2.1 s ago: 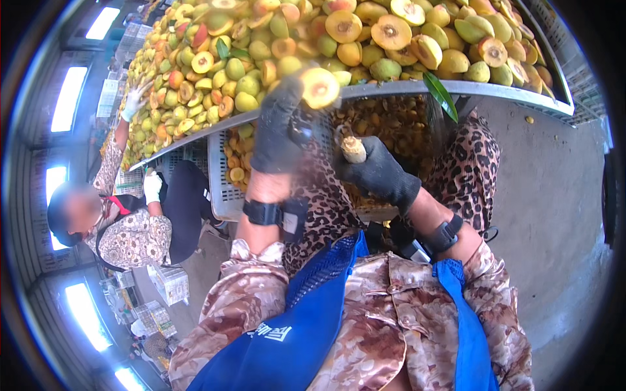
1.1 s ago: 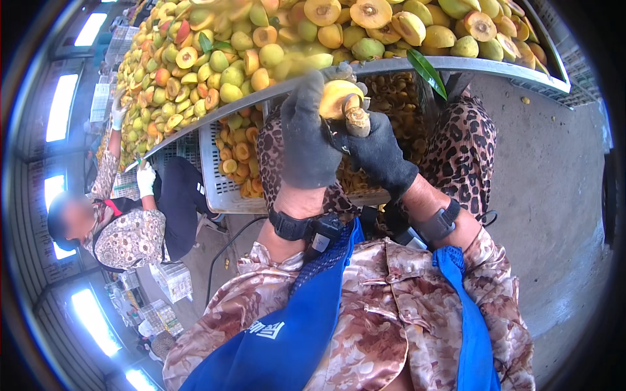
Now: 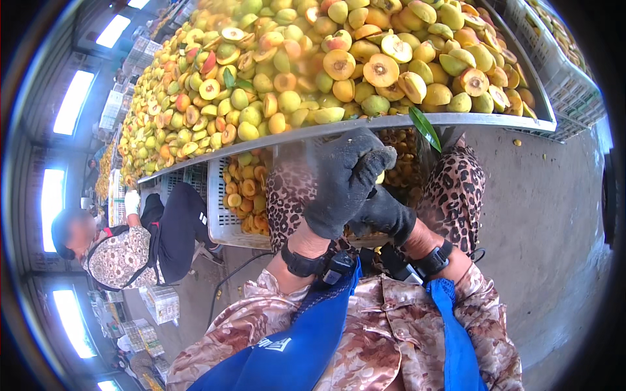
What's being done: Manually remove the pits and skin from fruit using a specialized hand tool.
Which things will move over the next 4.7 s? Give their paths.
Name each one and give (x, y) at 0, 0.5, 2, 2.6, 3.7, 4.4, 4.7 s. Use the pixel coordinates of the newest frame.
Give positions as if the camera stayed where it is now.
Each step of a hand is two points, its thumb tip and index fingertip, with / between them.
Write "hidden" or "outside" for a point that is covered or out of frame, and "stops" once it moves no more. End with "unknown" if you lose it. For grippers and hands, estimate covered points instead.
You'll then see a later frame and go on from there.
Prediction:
wooden-handled loop pitting tool: (343, 191) (332, 206) (376, 155) (368, 164) (367, 165) (368, 167) (378, 174)
yellow peach half: (379, 176) (267, 169) hidden hidden hidden hidden hidden
yellow peach half: hidden hidden (348, 147) (347, 141) (361, 148) (363, 146) (376, 154)
left hand: (386, 146)/(382, 155) (251, 147)/(271, 151) (348, 151)/(349, 130) (343, 152)/(337, 123) (363, 149)/(366, 123) (362, 144)/(361, 129) (378, 144)/(385, 145)
right hand: (339, 209)/(335, 183) (332, 219)/(335, 213) (356, 172)/(354, 168) (353, 185)/(350, 182) (358, 169)/(358, 175) (342, 177)/(338, 175) (353, 189)/(348, 172)

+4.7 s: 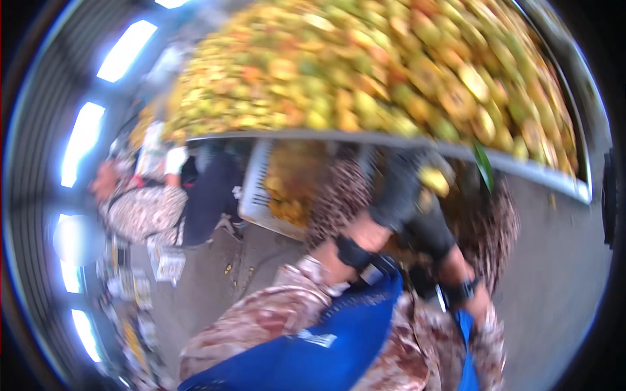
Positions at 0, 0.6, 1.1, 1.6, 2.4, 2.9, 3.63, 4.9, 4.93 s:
wooden-handled loop pitting tool: (425, 199) (406, 213) (425, 194) (441, 182) (412, 190) (416, 186) (394, 217) (383, 223) (380, 225)
yellow peach half: (434, 181) (318, 164) hidden hidden hidden hidden hidden hidden hidden
yellow peach half: (424, 74) (424, 74) (423, 62) (404, 127) (411, 168) (420, 176) (387, 180) (377, 180) (359, 171)
left hand: (438, 173)/(443, 175) (312, 145)/(321, 147) (435, 83)/(428, 60) (412, 128)/(415, 110) (400, 163)/(407, 149) (408, 149)/(429, 158) (365, 132)/(393, 154) (357, 140)/(384, 169) (335, 133)/(363, 157)
right hand: (399, 207)/(398, 189) (383, 239)/(382, 229) (400, 212)/(395, 207) (405, 196)/(407, 192) (393, 205)/(392, 200) (399, 194)/(397, 187) (383, 236)/(381, 232) (379, 252)/(374, 243) (377, 251)/(374, 242)

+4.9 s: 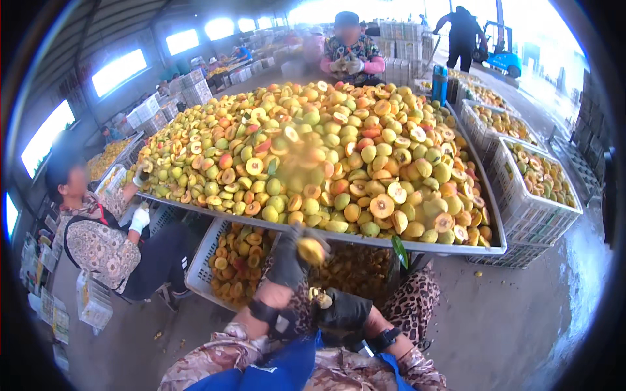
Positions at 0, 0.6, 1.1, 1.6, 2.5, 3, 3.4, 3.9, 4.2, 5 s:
wooden-handled loop pitting tool: (322, 299) (365, 265) (361, 260) (362, 264) (356, 263) (358, 272) (352, 270) (345, 272) stops
yellow peach half: (381, 205) (388, 205) (363, 232) (366, 248) (363, 245) (362, 256) (356, 247) (350, 253) (354, 253) (358, 256)
left hand: (297, 223)/(315, 242) (389, 214)/(384, 193) (360, 228)/(362, 221) (360, 247)/(365, 234) (359, 237)/(366, 236) (360, 243)/(369, 243) (353, 251)/(355, 238) (338, 235)/(350, 243) (336, 233)/(353, 242) (348, 236)/(357, 246)
right hand: (319, 319)/(316, 313) (354, 269)/(352, 271) (349, 262)/(349, 263) (341, 264)/(342, 265) (341, 263)/(337, 267) (343, 271)/(340, 279) (337, 281)/(336, 280) (334, 277)/(333, 278) (334, 273)/(333, 274) (327, 282)/(325, 280)

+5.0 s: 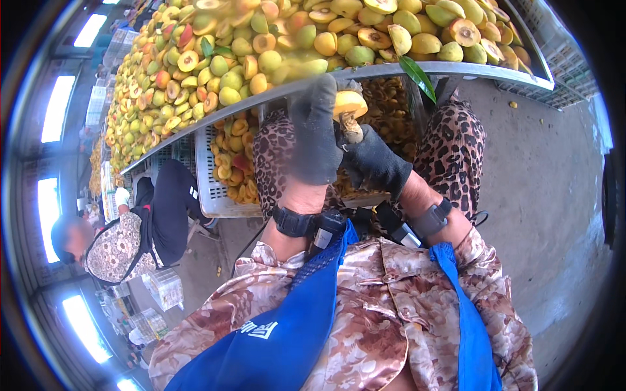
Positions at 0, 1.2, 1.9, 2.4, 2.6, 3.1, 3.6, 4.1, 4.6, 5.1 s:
wooden-handled loop pitting tool: (351, 130) (336, 170) (376, 108) (383, 108) (362, 110) (364, 106) (360, 118) (344, 154) (338, 148) (359, 125)
yellow peach half: (348, 105) (335, 157) hidden hidden hidden hidden hidden hidden hidden hidden
yellow peach half: (380, 4) (380, 4) (381, 1) (336, 14) (354, 58) (357, 83) (362, 92) (337, 131) hidden hidden
yellow peach half with red blush: (399, 39) (399, 39) (399, 39) (399, 39) (399, 39) (399, 39) (399, 39) (399, 39) (399, 39) (385, 29)
left hand: (323, 80)/(348, 88) (333, 118)/(338, 134) (368, 9)/(357, 8) (338, 32)/(337, 15) (338, 66)/(349, 48) (331, 69)/(347, 70) (340, 70)/(356, 75) (326, 94)/(355, 125) (223, 89)/(238, 87) (380, 44)/(385, 24)
right hand: (328, 151)/(326, 147) (329, 183)/(310, 160) (362, 120)/(361, 120) (360, 114)/(363, 112) (348, 118)/(348, 117) (344, 121)/(341, 120) (337, 124)/(337, 129) (337, 186)/(330, 180) (359, 162)/(361, 160) (362, 135)/(363, 135)

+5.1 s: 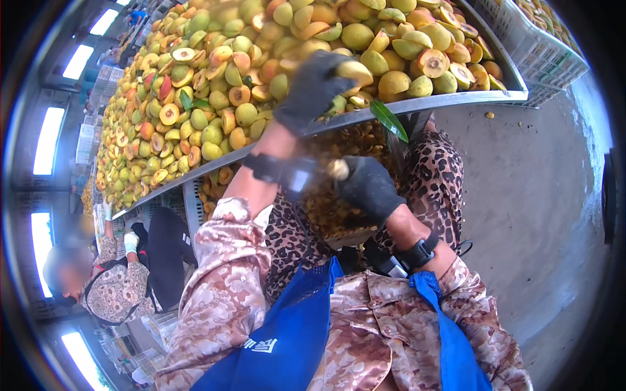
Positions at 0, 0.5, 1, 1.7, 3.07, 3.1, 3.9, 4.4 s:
wooden-handled loop pitting tool: (336, 169) (351, 153) (331, 176) (328, 183) (329, 195) (330, 192) (328, 185) (336, 188)
yellow peach half with red blush: (354, 73) (332, 136) (312, 155) (299, 177) (312, 185) (314, 181) (315, 174) (338, 180)
left hand: (351, 88)/(355, 66) (306, 134)/(323, 118) (281, 130)/(319, 134) (281, 151)/(309, 159) (300, 149)/(327, 163) (300, 149)/(326, 161) (282, 130)/(322, 152) (338, 136)/(350, 160)
right hand: (340, 179)/(342, 178) (330, 169)/(332, 166) (327, 191)/(329, 188) (323, 202)/(322, 197) (324, 227)/(322, 224) (323, 226)/(321, 222) (313, 203)/(300, 178) (325, 219)/(304, 195)

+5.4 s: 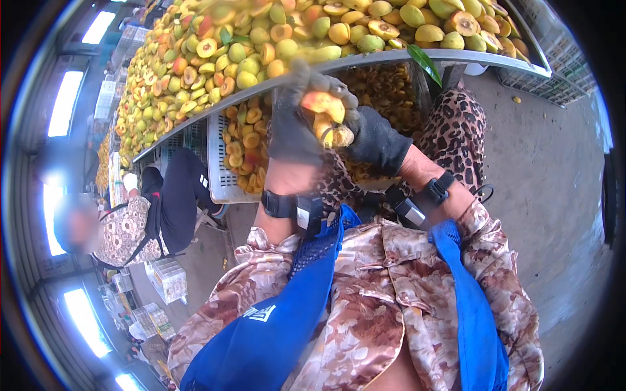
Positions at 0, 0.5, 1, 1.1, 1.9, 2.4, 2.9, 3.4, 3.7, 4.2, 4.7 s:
wooden-handled loop pitting tool: (339, 136) (361, 124) (372, 113) (385, 102) (377, 103) (362, 104) (366, 131) (362, 116) (360, 120) (364, 114) (370, 106)
yellow peach half with red blush: (323, 106) (259, 109) hidden hidden hidden hidden hidden hidden hidden hidden hidden
yellow-green peach half: (326, 54) (326, 54) (330, 53) (332, 47) (347, 82) (348, 84) (355, 113) hidden hidden hidden hidden
left hand: (297, 65)/(326, 85) (241, 96)/(263, 96) (332, 50)/(326, 46) (333, 49)/(328, 46) (330, 71)/(349, 66) (325, 66)/(353, 71) (349, 70)/(368, 97) (226, 76)/(238, 75) (280, 50)/(269, 51) (350, 91)/(355, 65) (342, 83)/(350, 71)
right hand: (329, 140)/(325, 126) (370, 133)/(368, 129) (364, 122)/(367, 119) (366, 112)/(369, 116) (369, 109)/(368, 111) (345, 118)/(344, 112) (356, 164)/(344, 148) (356, 132)/(361, 134) (353, 135)/(357, 134) (368, 90)/(358, 94) (358, 117)/(356, 115)

